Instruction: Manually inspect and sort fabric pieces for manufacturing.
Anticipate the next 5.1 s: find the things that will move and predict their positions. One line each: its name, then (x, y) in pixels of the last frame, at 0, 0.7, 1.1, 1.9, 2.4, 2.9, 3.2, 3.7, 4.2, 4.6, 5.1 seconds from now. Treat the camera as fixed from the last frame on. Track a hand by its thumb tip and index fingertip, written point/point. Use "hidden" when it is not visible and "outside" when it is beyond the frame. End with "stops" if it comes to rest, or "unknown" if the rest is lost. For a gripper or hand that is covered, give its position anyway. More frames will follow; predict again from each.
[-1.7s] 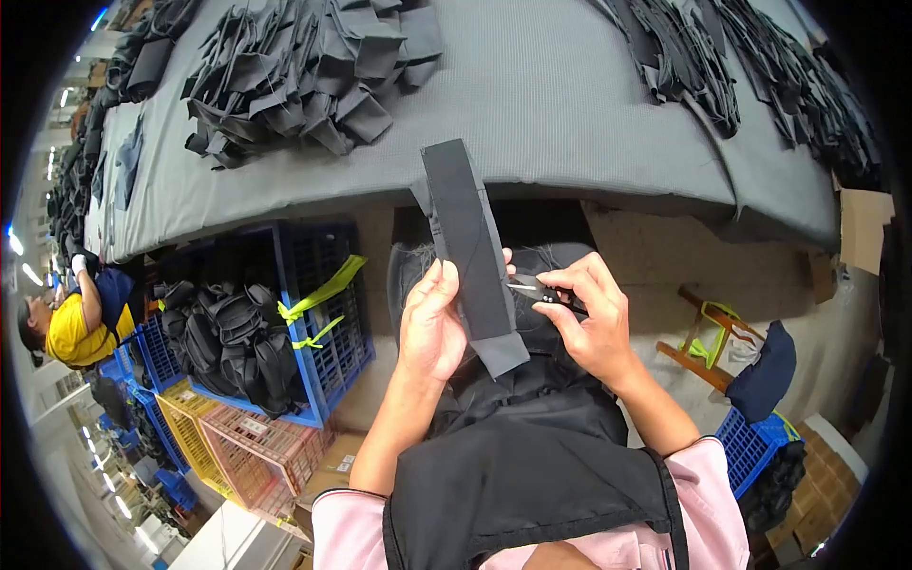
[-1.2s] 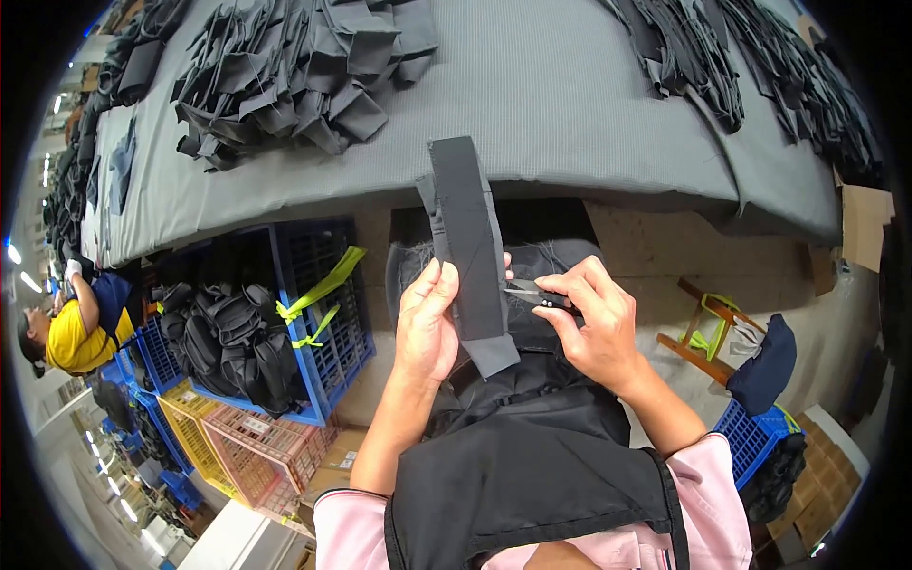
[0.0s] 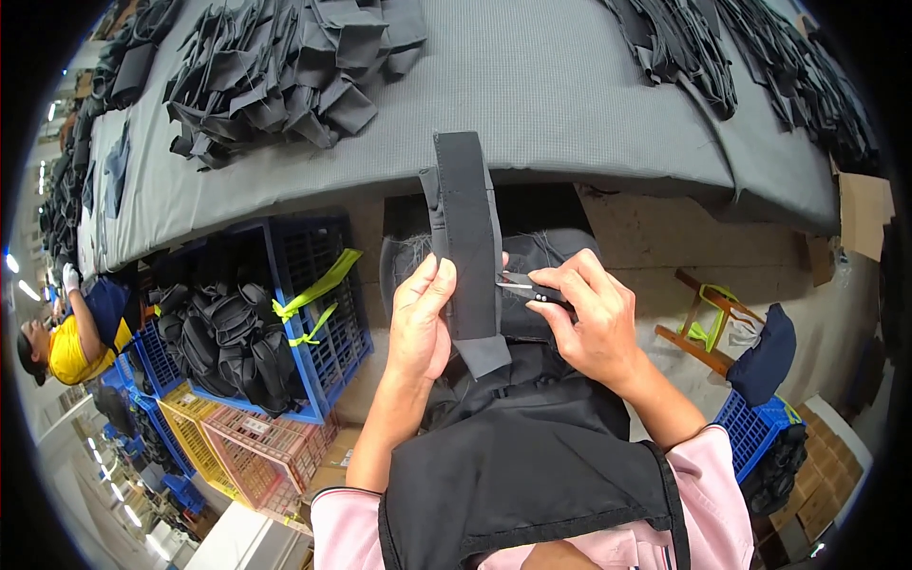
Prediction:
dark gray sewn fabric strip: (470, 251) (473, 263) (470, 254) (484, 275) (498, 287) (487, 295) (484, 304) (492, 302) (501, 303) (510, 305) (510, 306)
black thread snips with orange loop: (537, 291) (544, 332) (540, 303) (553, 307) (559, 257) (555, 269) (556, 276) (562, 276) (535, 273) (554, 254) (576, 245)
left hand: (446, 256)/(473, 239) (451, 264)/(486, 255) (446, 259)/(463, 245) (445, 260)/(490, 252) (460, 270)/(500, 255) (450, 272)/(490, 272) (448, 278)/(488, 281) (464, 280)/(500, 283) (477, 282)/(508, 272) (491, 291)/(507, 258) (491, 258)/(519, 226)
right hand: (539, 302)/(543, 280) (545, 343)/(544, 318) (523, 323)/(527, 291) (534, 319)/(544, 291) (551, 266)/(558, 238) (554, 279)/(556, 252) (555, 287)/(558, 268) (556, 287)/(560, 263) (531, 282)/(537, 259) (530, 267)/(545, 225) (568, 259)/(576, 226)

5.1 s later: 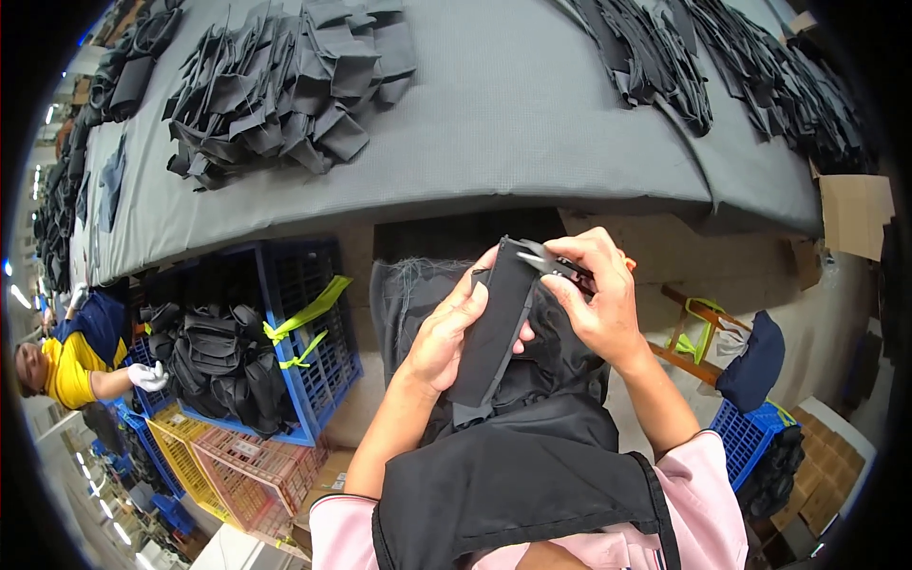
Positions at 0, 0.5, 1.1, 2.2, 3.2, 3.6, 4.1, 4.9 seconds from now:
dark gray sewn fabric strip: (496, 325) (490, 339) (490, 361) (490, 359) (469, 304) (468, 301) (492, 306) (482, 293)
black thread snips with orange loop: (557, 265) (564, 268) (561, 292) (554, 302) (567, 302) (572, 287) (547, 235) (541, 283)
left hand: (476, 279)/(503, 249) (483, 296)/(509, 271) (488, 321)/(519, 303) (490, 328)/(523, 308) (490, 324)/(493, 279) (488, 314)/(477, 260) (497, 321)/(503, 276) (485, 292)/(488, 274)
right hand: (550, 278)/(556, 247) (563, 282)/(559, 254) (567, 308)/(549, 278) (552, 313)/(542, 296) (561, 305)/(564, 283) (547, 297)/(554, 277) (519, 247)/(518, 250) (530, 289)/(541, 264)

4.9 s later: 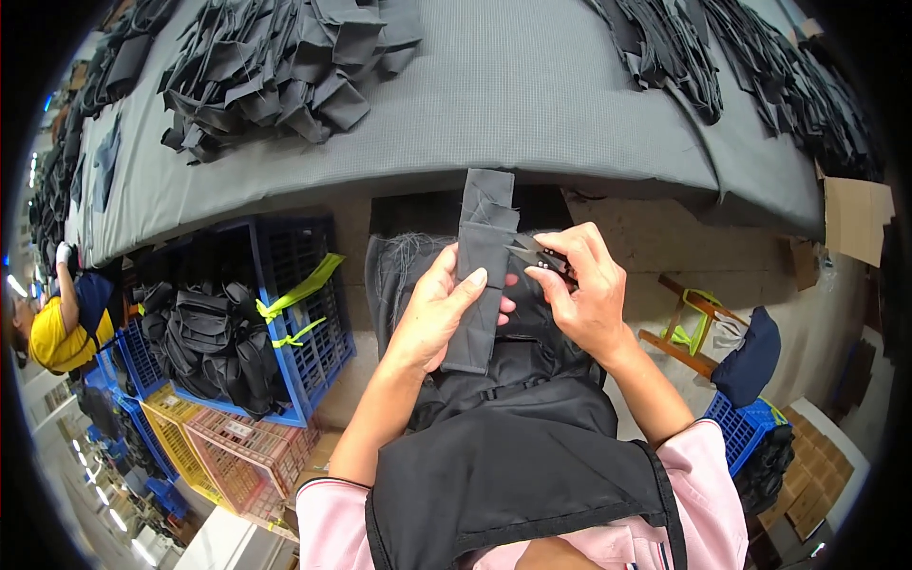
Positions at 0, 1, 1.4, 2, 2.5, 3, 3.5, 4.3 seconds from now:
dark gray sewn fabric strip: (483, 269) (496, 279) (501, 286) (500, 289) (487, 276) (481, 265) (478, 267) (503, 298)
black thread snips with orange loop: (546, 261) (523, 254) (523, 254) (531, 308) (550, 286) (531, 297) (526, 296) (515, 313)
left hand: (488, 268)/(490, 250) (475, 264)/(499, 245) (482, 272)/(504, 253) (497, 282)/(487, 268) (487, 281)/(488, 255) (483, 280)/(473, 242) (481, 282)/(473, 248) (505, 322)/(502, 282)
right hand: (534, 266)/(546, 240) (522, 263)/(526, 236) (525, 266)/(530, 243) (512, 312)/(516, 303) (528, 295)/(536, 267) (527, 309)/(538, 285) (524, 306)/(530, 285) (528, 318)/(521, 292)

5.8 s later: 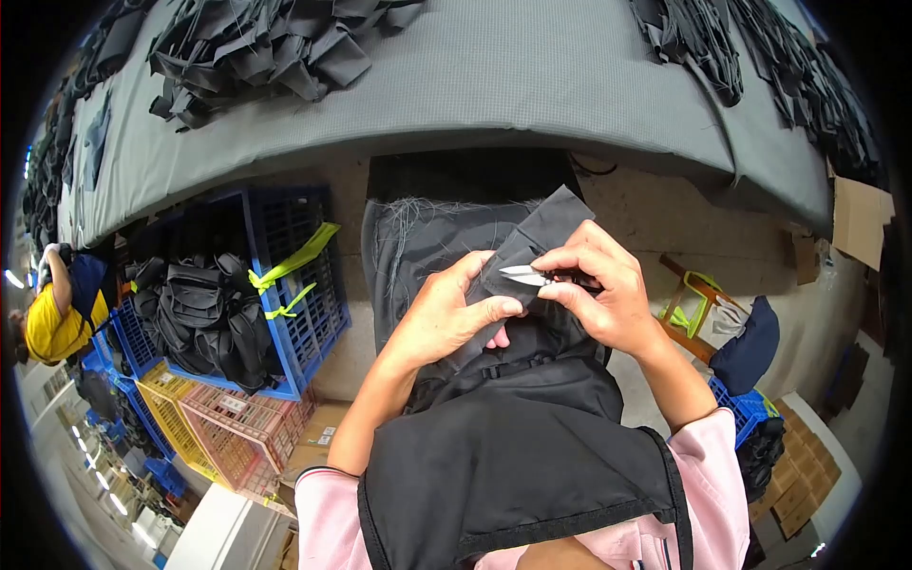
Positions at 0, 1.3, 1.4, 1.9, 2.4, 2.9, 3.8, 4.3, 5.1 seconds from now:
dark gray sewn fabric strip: (514, 276) (498, 257) (499, 256) (503, 263) (503, 262) (514, 265) (517, 267) (430, 202) (447, 196)
black thread snips with orange loop: (542, 276) (560, 296) (581, 271) (564, 238) (564, 243) (535, 238) (550, 231) (561, 232) (513, 293)
left hand: (520, 304)/(516, 270) (499, 257)/(509, 237) (508, 263)/(508, 229) (512, 269)/(505, 224) (517, 271)/(501, 221) (524, 278)/(506, 225) (525, 282)/(507, 229) (426, 202)/(443, 187) (438, 181)/(455, 179)
right hand: (544, 292)/(541, 267) (552, 299)/(556, 277) (566, 277)/(573, 254) (563, 245)/(570, 225) (555, 245)/(566, 225) (548, 250)/(544, 222) (545, 239)/(543, 216) (556, 247)/(558, 225) (523, 301)/(518, 280)

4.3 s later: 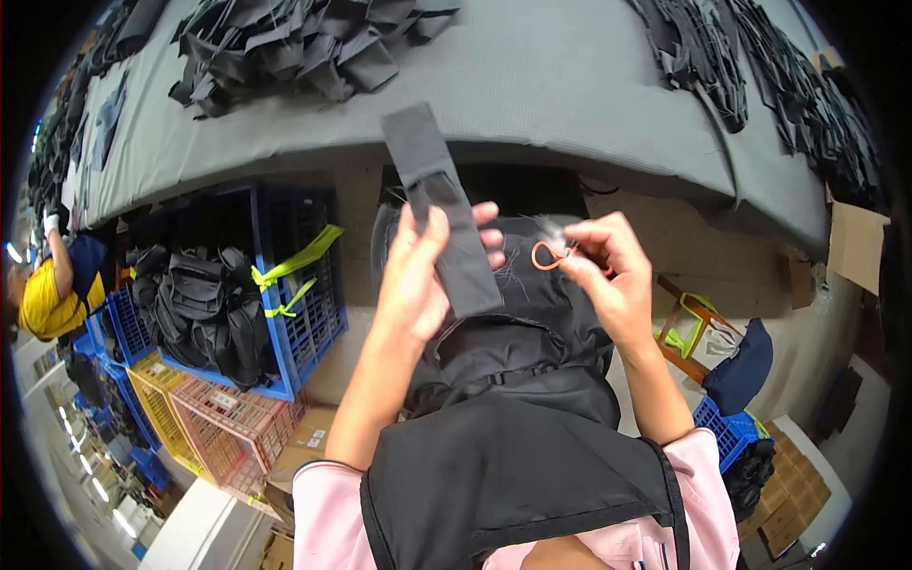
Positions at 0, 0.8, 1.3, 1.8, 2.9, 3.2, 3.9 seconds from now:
dark gray sewn fabric strip: (443, 211) (459, 205) (465, 204) (450, 190) (457, 198) stops
black thread snips with orange loop: (567, 245) (519, 302) (522, 305) (506, 304) (499, 309) (541, 302) (551, 296)
left hand: (439, 210)/(455, 197) (452, 191)/(467, 190) (460, 188)/(473, 189) (443, 184)/(455, 176) (454, 186)/(463, 183) (448, 189)/(465, 181) (458, 180)/(463, 177)
right hand: (561, 259)/(564, 239) (527, 310)/(525, 290) (532, 313)/(529, 294) (511, 321)/(513, 298) (506, 322)/(503, 303) (522, 315)/(528, 271) (530, 314)/(539, 273)

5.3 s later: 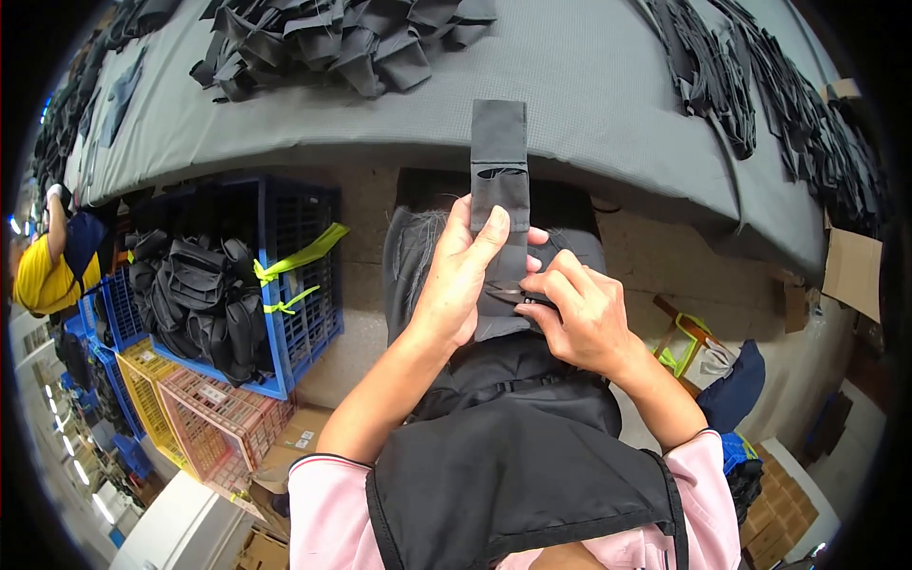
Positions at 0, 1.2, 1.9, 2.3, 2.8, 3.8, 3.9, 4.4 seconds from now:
dark gray sewn fabric strip: (500, 219) (527, 293) (502, 276) (513, 279) (517, 285) (516, 278) (501, 264) (511, 244)
black thread snips with orange loop: (522, 296) (550, 201) (571, 270) (574, 265) (564, 271) (588, 267) (593, 298) (579, 285)
left hand: (499, 206)/(507, 204) (550, 331)/(511, 298) (520, 287)/(511, 254) (524, 284)/(525, 258) (531, 316)/(522, 268) (502, 230)/(497, 259) (491, 208)/(496, 235) (470, 197)/(476, 182)
right hand: (527, 306)/(532, 285) (520, 218)/(520, 224) (566, 284)/(572, 255) (569, 272)/(574, 257) (558, 283)/(569, 261) (558, 264)/(543, 258) (554, 300)/(550, 281) (534, 284)/(545, 280)

